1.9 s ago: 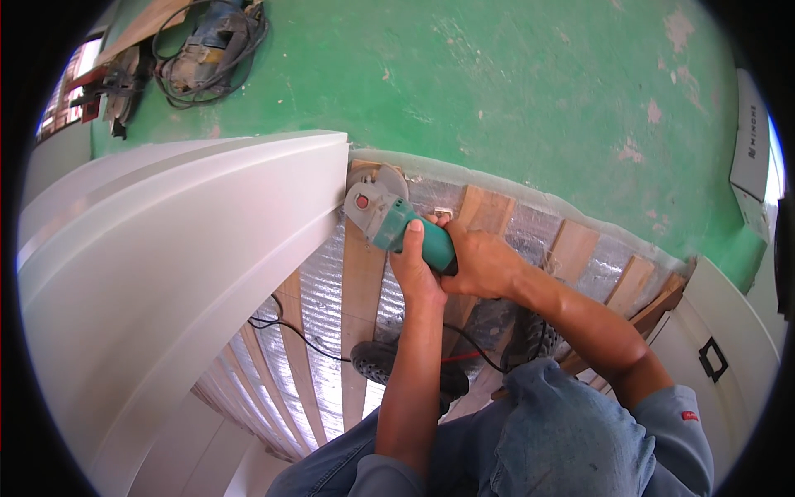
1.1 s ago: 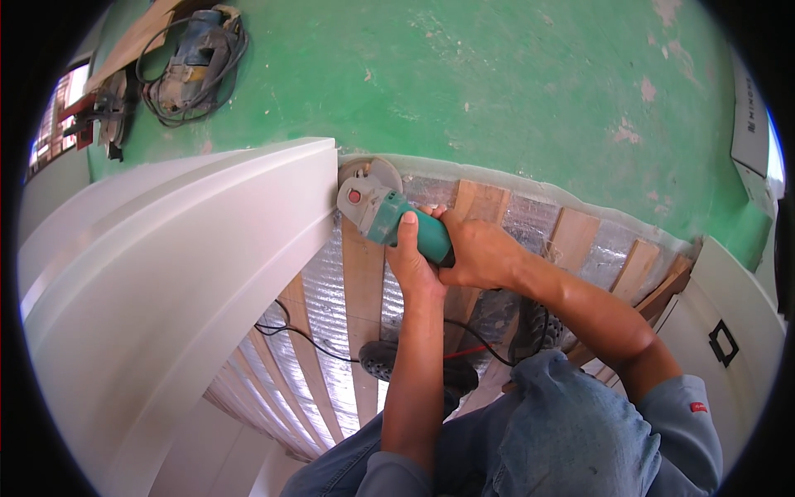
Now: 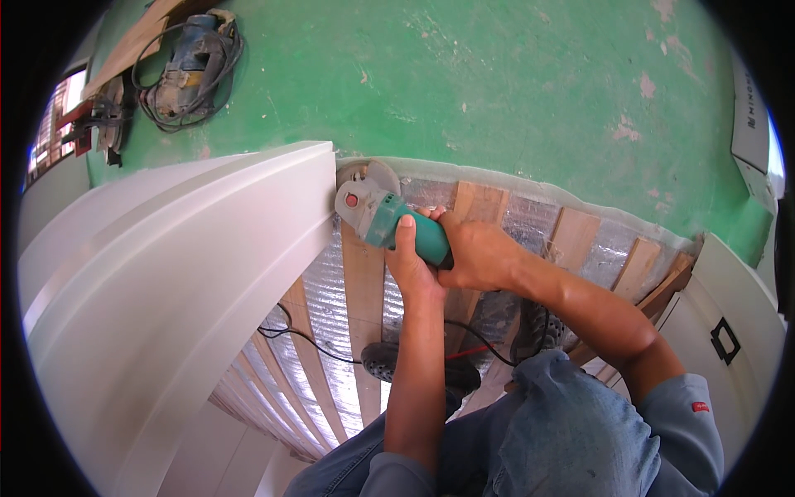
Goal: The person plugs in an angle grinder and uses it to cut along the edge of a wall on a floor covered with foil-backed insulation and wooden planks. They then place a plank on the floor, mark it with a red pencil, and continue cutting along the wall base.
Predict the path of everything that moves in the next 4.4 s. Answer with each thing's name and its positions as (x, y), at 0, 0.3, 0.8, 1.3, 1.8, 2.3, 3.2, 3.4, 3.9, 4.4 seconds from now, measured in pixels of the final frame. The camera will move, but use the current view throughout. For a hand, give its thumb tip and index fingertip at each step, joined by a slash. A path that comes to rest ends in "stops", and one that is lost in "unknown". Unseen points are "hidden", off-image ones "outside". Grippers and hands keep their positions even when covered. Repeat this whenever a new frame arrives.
left hand: (405, 217)/(416, 212) (404, 221)/(417, 215) (403, 214)/(414, 212) (403, 213)/(414, 210) (404, 214)/(414, 211) (403, 212)/(411, 206) (404, 207)/(413, 205) (402, 207)/(410, 201) (402, 203)/(410, 200) (402, 200)/(410, 199)

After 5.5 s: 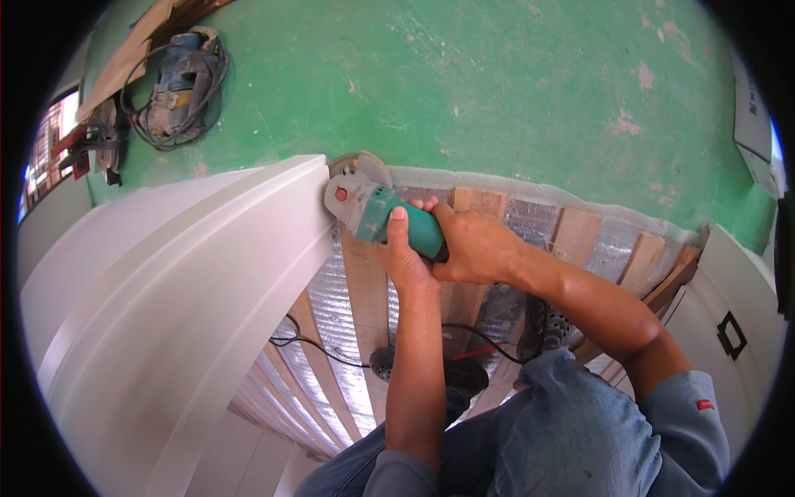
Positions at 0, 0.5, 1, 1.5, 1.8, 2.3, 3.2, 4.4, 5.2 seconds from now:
teal angle grinder: (383, 215) (383, 212) (385, 211) (385, 208) (391, 205) (397, 206) (403, 214) (398, 220) (408, 216)
left hand: (397, 209)/(404, 203) (396, 208)/(407, 202) (400, 204)/(405, 199) (405, 198)/(406, 193) (406, 195)/(408, 194) (412, 197)/(409, 194) (413, 206)/(413, 203) (408, 211)/(410, 209) (418, 209)/(418, 203)
right hand: (436, 264)/(444, 219) (438, 263)/(440, 212) (443, 261)/(442, 211) (441, 256)/(437, 198) (445, 256)/(441, 200) (448, 257)/(442, 194) (453, 264)/(449, 193) (449, 265)/(444, 202) (458, 267)/(452, 199)

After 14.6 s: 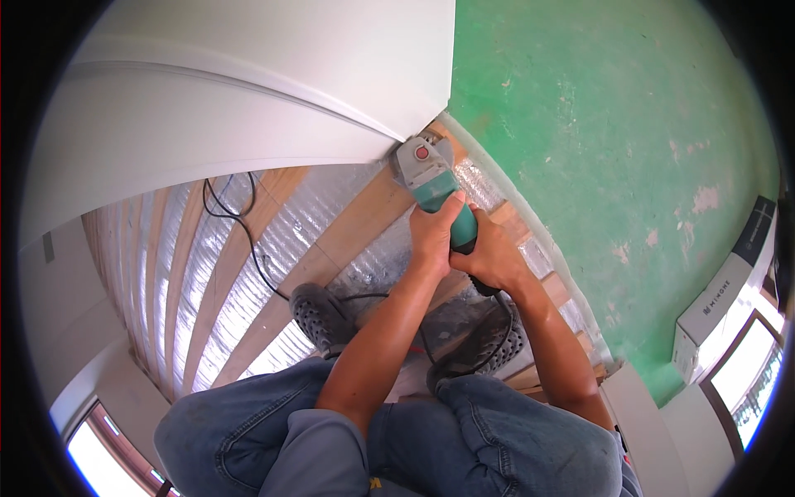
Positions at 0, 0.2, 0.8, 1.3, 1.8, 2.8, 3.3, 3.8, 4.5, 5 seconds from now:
teal angle grinder: (439, 194) (438, 195) (439, 197) (434, 199) (429, 200) (440, 205) (507, 198) (558, 205) (577, 219) (583, 228)
left hand: (459, 193)/(455, 193) (458, 194)/(453, 194) (459, 196)/(455, 196) (455, 199)/(452, 197) (448, 200)/(444, 196) (411, 200)/(455, 207) (480, 201)/(509, 199) (375, 145)/(379, 130) (381, 131)/(383, 111) (408, 130)/(407, 110)
right hand: (453, 254)/(471, 209) (453, 255)/(471, 210) (453, 258)/(471, 210) (448, 261)/(468, 211) (443, 260)/(463, 217) (442, 265)/(467, 229) (494, 270)/(520, 235) (530, 263)/(549, 250) (550, 267)/(565, 254) (552, 270)/(567, 259)

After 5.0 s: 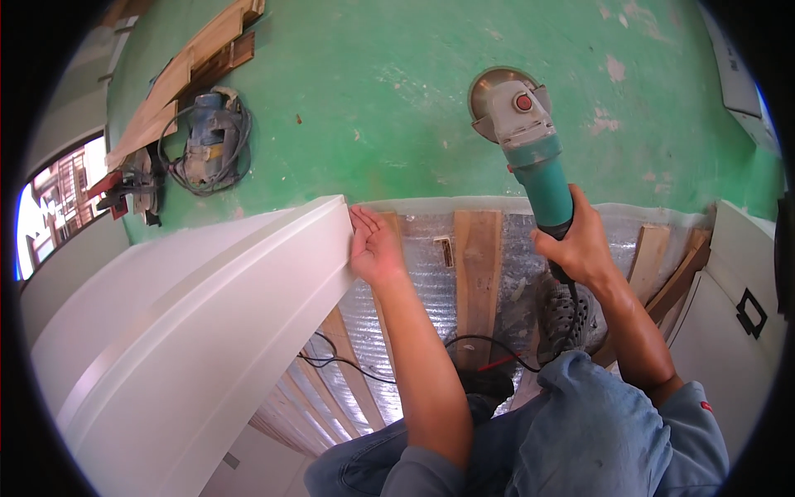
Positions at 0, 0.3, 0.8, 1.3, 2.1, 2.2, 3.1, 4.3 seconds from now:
teal angle grinder: (535, 158) (543, 159) (550, 160) (540, 147) (595, 247) (594, 299) (440, 367) (364, 375)
left hand: (358, 228)/(347, 213) (357, 225)/(347, 215) (359, 233)/(352, 221) (442, 241)/(443, 240) (414, 380)/(413, 367) (420, 378)/(418, 368) (389, 387)/(389, 374) (374, 382)/(369, 367)
right hand: (537, 233)/(554, 195) (542, 231)/(558, 196) (546, 227)/(562, 198) (535, 213)/(548, 191) (565, 285)/(569, 271) (565, 324)/(567, 305) (439, 400)/(458, 380) (612, 354)/(601, 337)

